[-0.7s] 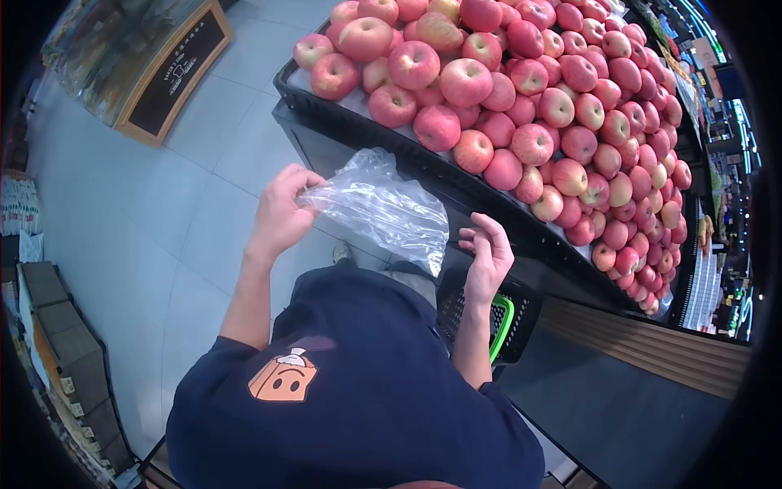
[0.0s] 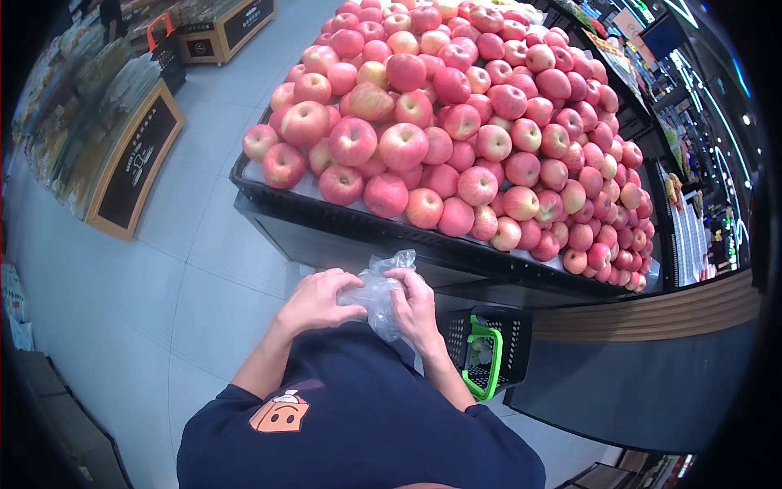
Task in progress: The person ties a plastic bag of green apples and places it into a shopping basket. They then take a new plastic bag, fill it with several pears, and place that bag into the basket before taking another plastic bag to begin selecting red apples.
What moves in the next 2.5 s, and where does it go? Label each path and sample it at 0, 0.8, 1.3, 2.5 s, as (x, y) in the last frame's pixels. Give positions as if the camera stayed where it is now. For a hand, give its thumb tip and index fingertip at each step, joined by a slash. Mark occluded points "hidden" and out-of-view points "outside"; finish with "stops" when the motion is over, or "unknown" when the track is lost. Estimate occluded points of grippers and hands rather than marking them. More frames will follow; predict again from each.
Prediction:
clear plastic bag: (380, 293) (367, 279) (372, 297) (378, 274)
left hand: (363, 306)/(359, 283) (350, 295)/(341, 292) (343, 288)/(341, 279) (354, 276)/(343, 235)
right hand: (397, 286)/(390, 275) (395, 301)/(388, 274) (416, 293)/(414, 271) (407, 280)/(410, 272)

